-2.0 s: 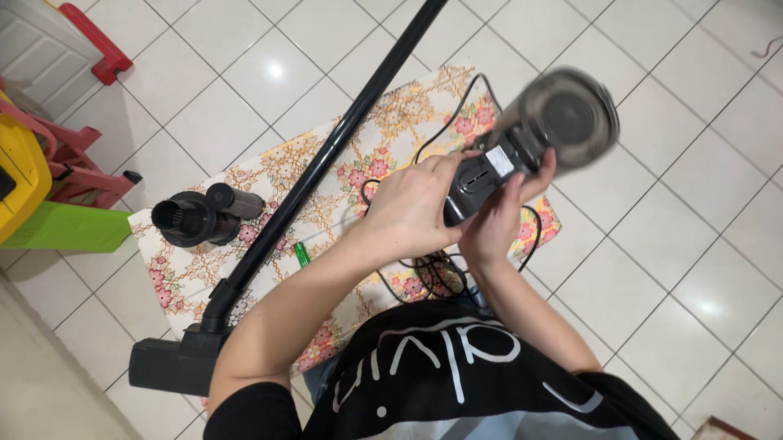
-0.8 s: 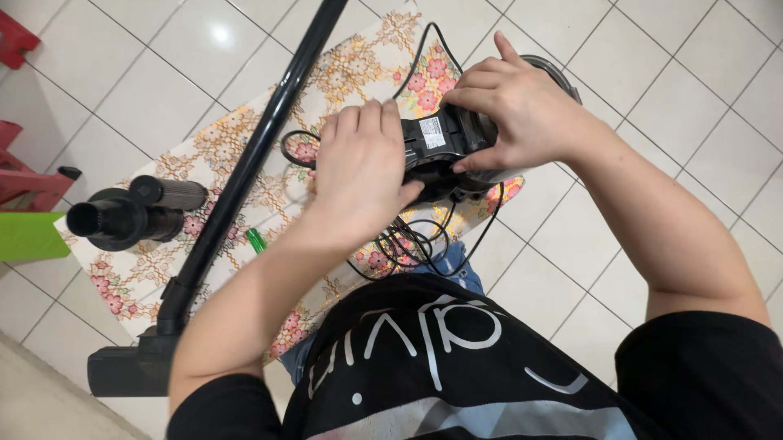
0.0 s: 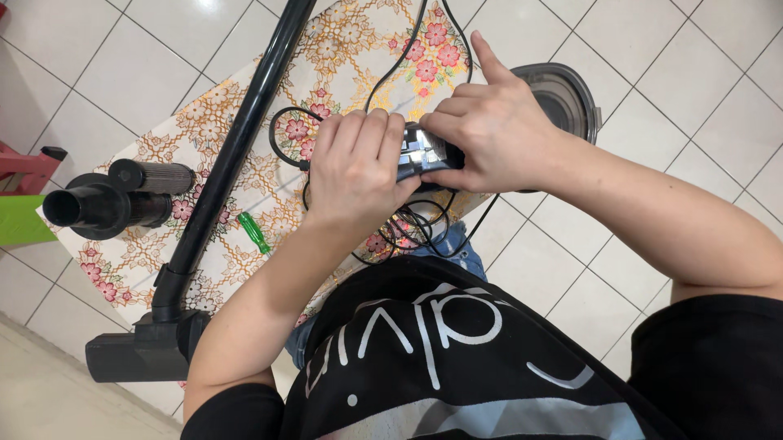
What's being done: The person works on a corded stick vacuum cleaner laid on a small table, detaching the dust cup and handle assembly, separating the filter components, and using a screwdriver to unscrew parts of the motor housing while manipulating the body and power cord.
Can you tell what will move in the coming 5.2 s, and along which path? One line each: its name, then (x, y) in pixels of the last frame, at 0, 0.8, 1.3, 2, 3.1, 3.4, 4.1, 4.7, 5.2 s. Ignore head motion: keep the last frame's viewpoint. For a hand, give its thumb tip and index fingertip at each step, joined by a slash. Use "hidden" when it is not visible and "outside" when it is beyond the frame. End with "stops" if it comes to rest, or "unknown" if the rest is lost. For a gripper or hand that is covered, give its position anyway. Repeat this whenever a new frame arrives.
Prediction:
red and black handheld vacuum body: (447, 149) (440, 151) (454, 126) (469, 126) (465, 120) (472, 112) (459, 103) stops
left hand: (413, 175)/(398, 119) (406, 176)/(375, 121) (414, 157)/(375, 95) (449, 163)/(442, 80) (444, 127)/(419, 77) unknown
right hand: (438, 180)/(434, 130) (439, 180)/(428, 132) (477, 159)/(464, 79) (528, 177)/(532, 35) (518, 137)/(531, 34) (523, 126)/(521, 39) (520, 121)/(521, 27) (523, 108)/(536, 13) (384, 140)/(400, 112)

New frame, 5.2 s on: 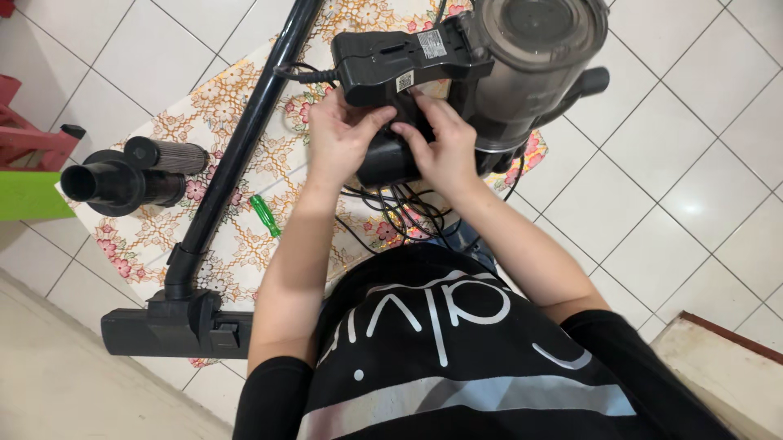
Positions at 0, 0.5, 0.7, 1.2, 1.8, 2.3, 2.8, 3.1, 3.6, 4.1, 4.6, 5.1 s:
red and black handheld vacuum body: (475, 86) (476, 96) (483, 105) (483, 115) (484, 121) (473, 70) (454, 72) (457, 82) (471, 88) (461, 98) (463, 104) (471, 102)
left hand: (389, 113)/(382, 94) (396, 147)/(376, 99) (403, 157)/(380, 109) (402, 154)/(386, 130) (401, 170)/(382, 123) (380, 115)/(378, 90) (430, 203)/(390, 131) (425, 197)/(413, 142) (370, 169)/(348, 149) (403, 173)/(346, 129) (416, 179)/(359, 135) (413, 185)/(350, 141)
right hand: (397, 126)/(414, 98) (394, 154)/(408, 140) (386, 158)/(388, 136) (372, 163)/(387, 134) (414, 166)/(410, 150) (409, 98)/(411, 96) (409, 98)/(401, 87) (437, 76)/(420, 74) (424, 124)/(426, 122) (419, 157)/(412, 140) (423, 165)/(410, 146) (442, 146)/(416, 136)

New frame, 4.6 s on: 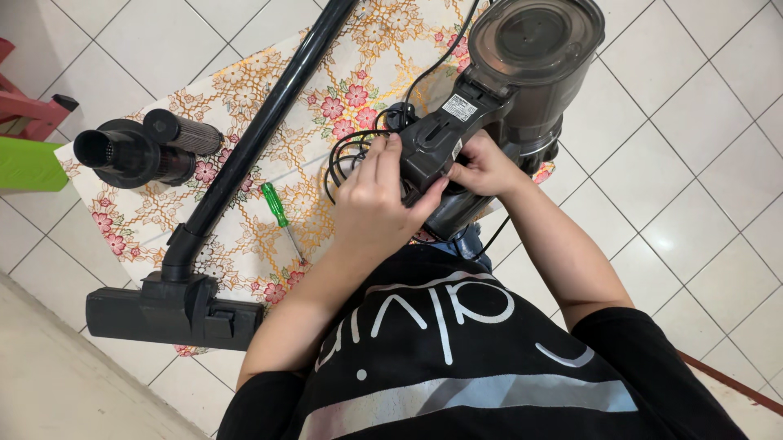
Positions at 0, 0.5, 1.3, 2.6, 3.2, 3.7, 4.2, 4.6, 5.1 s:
red and black handheld vacuum body: (492, 116) (499, 115) (504, 116) (491, 118) (467, 117) (461, 112) (499, 52) (485, 47) (471, 60)
left hand: (442, 182)/(393, 133) (440, 187)/(382, 139) (440, 190)/(398, 134) (435, 166)/(400, 129) (389, 142)/(366, 104) (379, 145)/(363, 117) (358, 124)/(382, 123) (375, 128)/(411, 137) (376, 106)/(406, 129)
right hand: (443, 172)/(430, 153) (462, 155)/(434, 145) (459, 174)/(434, 145) (462, 138)/(451, 140) (497, 168)/(489, 171) (484, 170)/(480, 152) (592, 175)/(591, 77) (588, 136)/(601, 18) (560, 140)/(574, 40)

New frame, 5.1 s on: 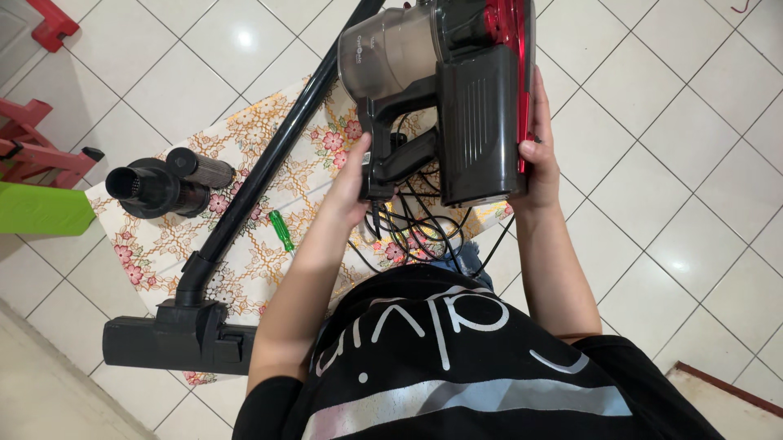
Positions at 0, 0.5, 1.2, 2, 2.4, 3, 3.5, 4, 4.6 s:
red and black handheld vacuum body: (447, 88) (466, 93) (488, 103) (441, 106) (429, 120) (426, 134) (459, 110) (453, 127) (447, 160)
left hand: (368, 132)/(397, 152) (404, 146)/(422, 152) (441, 156)/(457, 155) (416, 210)/(354, 118) (259, 96)/(297, 121) (348, 12)/(354, 66) (423, 155)/(446, 104) (411, 153)/(422, 116) (400, 156)/(384, 111)
right hand: (525, 147)/(532, 66) (553, 131)/(547, 65) (463, 181)/(441, 124) (437, 212)/(426, 138) (433, 224)/(412, 150) (431, 163)/(403, 136) (457, 119)/(432, 96) (452, 136)/(429, 115) (482, 203)/(451, 186)

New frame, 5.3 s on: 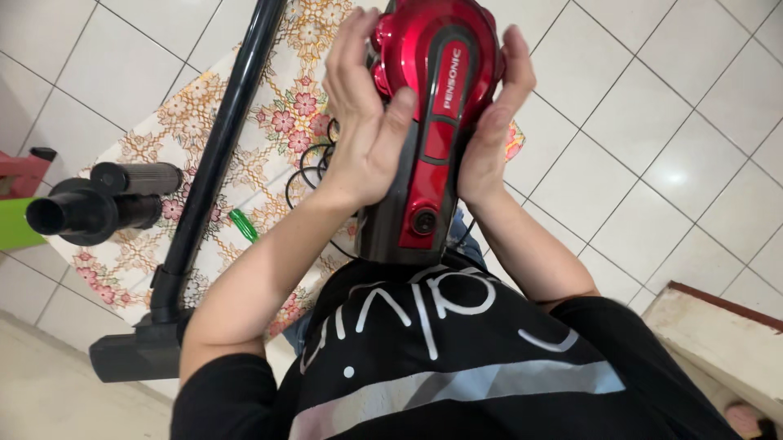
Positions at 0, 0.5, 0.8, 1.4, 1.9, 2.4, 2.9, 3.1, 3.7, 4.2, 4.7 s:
red and black handheld vacuum body: (428, 128) (425, 125) (423, 123) (427, 134) (400, 115) (347, 105) (364, 106) (369, 109) (367, 104) (385, 79) (394, 74)
left hand: (401, 99)/(353, 36) (283, 31)/outside (397, 104)/(341, 46) (480, 125)/(418, 29) (356, 92)/(315, 43) (312, 144)/(303, 92) (335, 147)/(309, 91) (338, 148)/(314, 91) (320, 126)/(317, 88) (391, 179)/(311, 86) (394, 170)/(343, 96)
right hand: (504, 123)/(520, 48) (648, 127)/(653, 56) (486, 152)/(502, 74) (528, 140)/(553, 70) (476, 73)/(478, 26) (392, 145)/(398, 86) (390, 170)/(387, 108) (395, 170)/(390, 106) (410, 138)/(393, 94) (387, 174)/(430, 89) (393, 150)/(422, 81)

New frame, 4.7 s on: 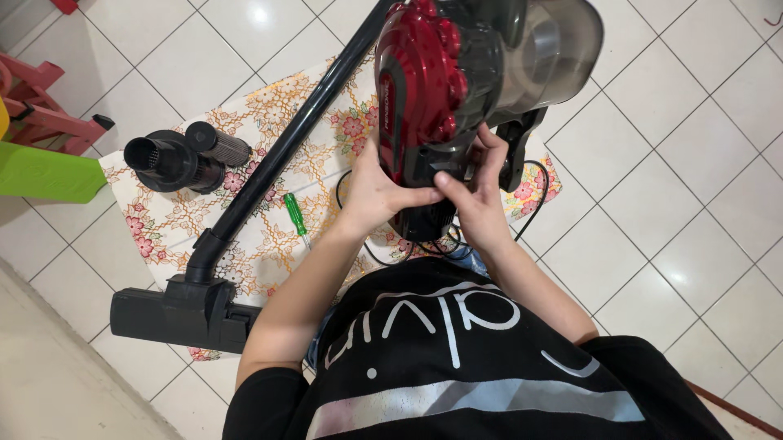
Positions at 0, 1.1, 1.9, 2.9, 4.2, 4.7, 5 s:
red and black handheld vacuum body: (459, 110) (298, 105) (419, 127) (403, 122) stops
black power cord: (447, 242) (453, 177) (483, 194) (499, 172) stops
left hand: (439, 194)/(405, 121) (262, 152)/(260, 110) (400, 176)/(394, 147) (396, 176)/(386, 155) (272, 98)/(271, 88) (356, 156)/(352, 136) (356, 156)/(355, 145)
right hand: (439, 177)/(477, 124) (377, 212)/(377, 146) (509, 110)/(524, 77) (382, 205)/(376, 135) (382, 193)/(382, 129) (383, 185)/(393, 123) (383, 185)/(392, 125)

